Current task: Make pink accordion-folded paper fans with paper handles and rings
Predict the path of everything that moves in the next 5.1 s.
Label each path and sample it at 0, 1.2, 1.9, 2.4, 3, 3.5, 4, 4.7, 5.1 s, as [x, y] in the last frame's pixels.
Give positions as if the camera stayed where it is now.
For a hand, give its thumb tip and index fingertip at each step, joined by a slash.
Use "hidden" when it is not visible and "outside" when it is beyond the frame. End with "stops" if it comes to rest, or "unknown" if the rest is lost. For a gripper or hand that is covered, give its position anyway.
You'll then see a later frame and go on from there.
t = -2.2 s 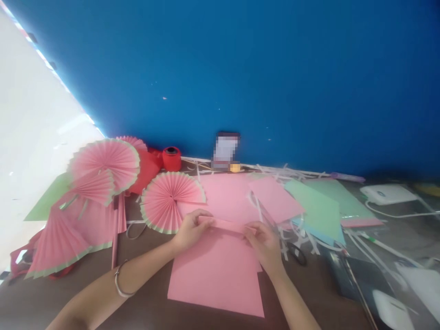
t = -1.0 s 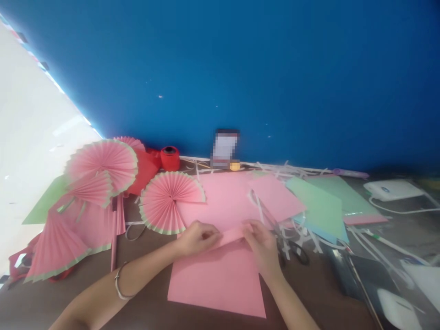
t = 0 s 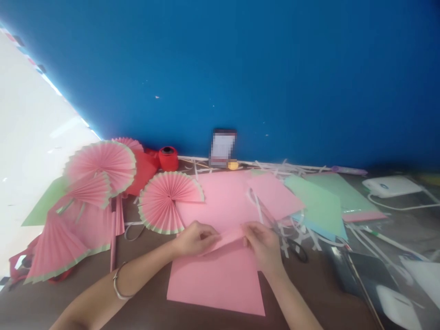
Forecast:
folded pink paper strip: [225, 239] [224, 241] [223, 242] [221, 241] [216, 239] [217, 225] [226, 226] [220, 228] [220, 226]
left hand: [218, 236]/[217, 247] [217, 238]/[215, 245] [219, 237]/[211, 248] [219, 236]/[211, 247] [216, 225]/[212, 235] [206, 211]/[207, 216] [208, 225]/[213, 226] [207, 230]/[209, 232] [199, 220]/[202, 221]
right hand: [241, 224]/[241, 231] [245, 222]/[241, 238] [231, 231]/[238, 247] [225, 234]/[227, 246] [220, 240]/[224, 250] [235, 233]/[232, 236] [249, 233]/[241, 229] [233, 232]/[227, 235] [234, 226]/[235, 230]

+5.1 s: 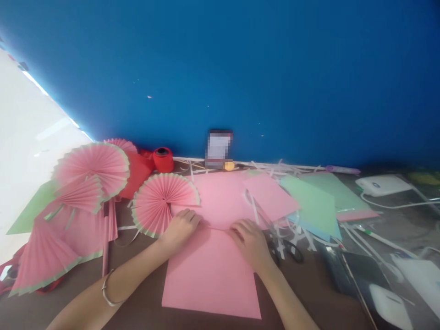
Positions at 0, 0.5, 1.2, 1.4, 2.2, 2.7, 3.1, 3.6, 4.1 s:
folded pink paper strip: [216, 228] [215, 225] [215, 224] [215, 225] [213, 243] [216, 238] [214, 232] [213, 229] [213, 228]
left hand: [194, 223]/[198, 224] [199, 221]/[201, 222] [195, 223]/[200, 225] [194, 223]/[199, 223] [202, 230]/[208, 231] [207, 239]/[214, 237] [203, 231]/[206, 232] [204, 229]/[204, 229] [205, 225]/[202, 227]
right hand: [230, 228]/[231, 232] [229, 224]/[233, 231] [229, 223]/[232, 229] [228, 223]/[232, 228] [231, 248]/[215, 243] [230, 234]/[222, 233] [223, 236]/[218, 236] [222, 229]/[221, 234] [220, 227]/[224, 234]

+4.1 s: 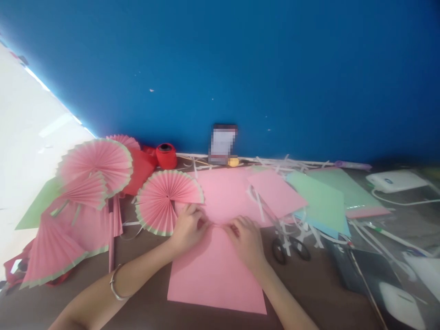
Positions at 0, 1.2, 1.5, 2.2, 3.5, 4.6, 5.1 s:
left hand: [209, 221]/[207, 223] [223, 256]/[222, 231] [225, 258]/[225, 231] [225, 251]/[224, 230] [223, 243]/[222, 219] [219, 240]/[219, 220] [218, 240]/[219, 220]
right hand: [225, 224]/[229, 231] [224, 222]/[231, 231] [227, 224]/[231, 231] [230, 225]/[236, 234] [232, 219]/[237, 225] [239, 220]/[246, 228] [245, 220]/[247, 222]

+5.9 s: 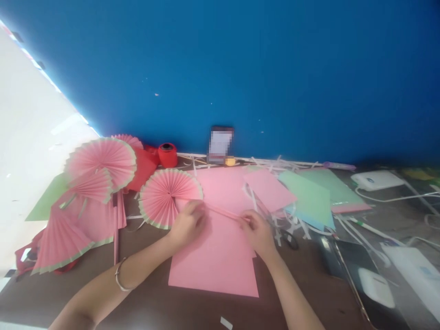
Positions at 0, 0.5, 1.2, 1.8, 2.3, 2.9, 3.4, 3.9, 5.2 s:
folded pink paper strip: [215, 209] [219, 218] [219, 223] [219, 222] [220, 223] [217, 225] [218, 223] [218, 222] [213, 222]
left hand: [203, 217]/[206, 213] [208, 213]/[208, 214] [213, 217]/[217, 219] [214, 220]/[221, 217] [217, 227]/[224, 223] [215, 223]/[222, 226] [216, 221]/[221, 224] [212, 218]/[214, 219] [213, 216]/[212, 220]
right hand: [241, 218]/[242, 220] [239, 220]/[242, 223] [230, 232]/[219, 229] [229, 229]/[219, 227] [225, 227]/[221, 228] [222, 227]/[225, 229] [225, 225]/[224, 231] [226, 224]/[227, 228] [220, 226]/[217, 227]

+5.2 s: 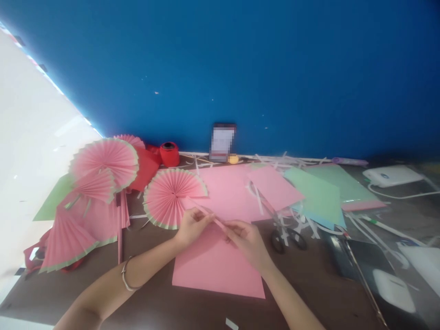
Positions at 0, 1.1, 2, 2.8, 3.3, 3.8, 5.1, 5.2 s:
folded pink paper strip: [217, 221] [216, 221] [224, 217] [229, 224] [233, 216] [233, 223] [226, 229] [226, 229]
left hand: [216, 214]/[215, 219] [202, 202]/[207, 205] [206, 204]/[211, 207] [227, 225]/[223, 231] [221, 220]/[215, 227] [229, 227]/[227, 236] [226, 230]/[226, 238] [226, 230]/[226, 237]
right hand: [224, 225]/[220, 225] [228, 229]/[229, 233] [242, 220]/[242, 220] [229, 223]/[230, 224] [264, 211]/[255, 213] [241, 216]/[239, 227] [229, 223]/[230, 229] [229, 223]/[230, 229]

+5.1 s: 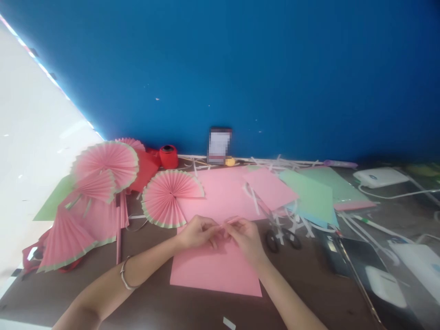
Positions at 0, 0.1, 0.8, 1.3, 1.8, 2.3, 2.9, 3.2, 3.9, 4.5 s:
folded pink paper strip: [223, 226] [223, 226] [227, 214] [226, 211] [225, 213] [225, 215] [223, 215] [223, 217] [220, 217] [217, 219]
small pink paper sheet: [269, 190] [269, 190] [269, 190] [269, 190] [269, 190] [269, 190] [269, 190] [269, 190] [270, 190] [339, 193]
left hand: [223, 227]/[223, 236] [223, 227]/[223, 236] [214, 214]/[213, 219] [207, 206]/[208, 204] [208, 210]/[208, 205] [208, 213]/[205, 211] [206, 210]/[202, 206] [206, 211]/[202, 203] [205, 210]/[203, 209] [200, 219]/[206, 219]
right hand: [225, 221]/[227, 227] [226, 220]/[227, 227] [246, 210]/[246, 211] [246, 210]/[246, 209] [247, 211]/[248, 207] [247, 213]/[248, 209] [245, 216]/[245, 211] [246, 216]/[246, 213] [266, 211]/[263, 207] [316, 211]/[350, 198]

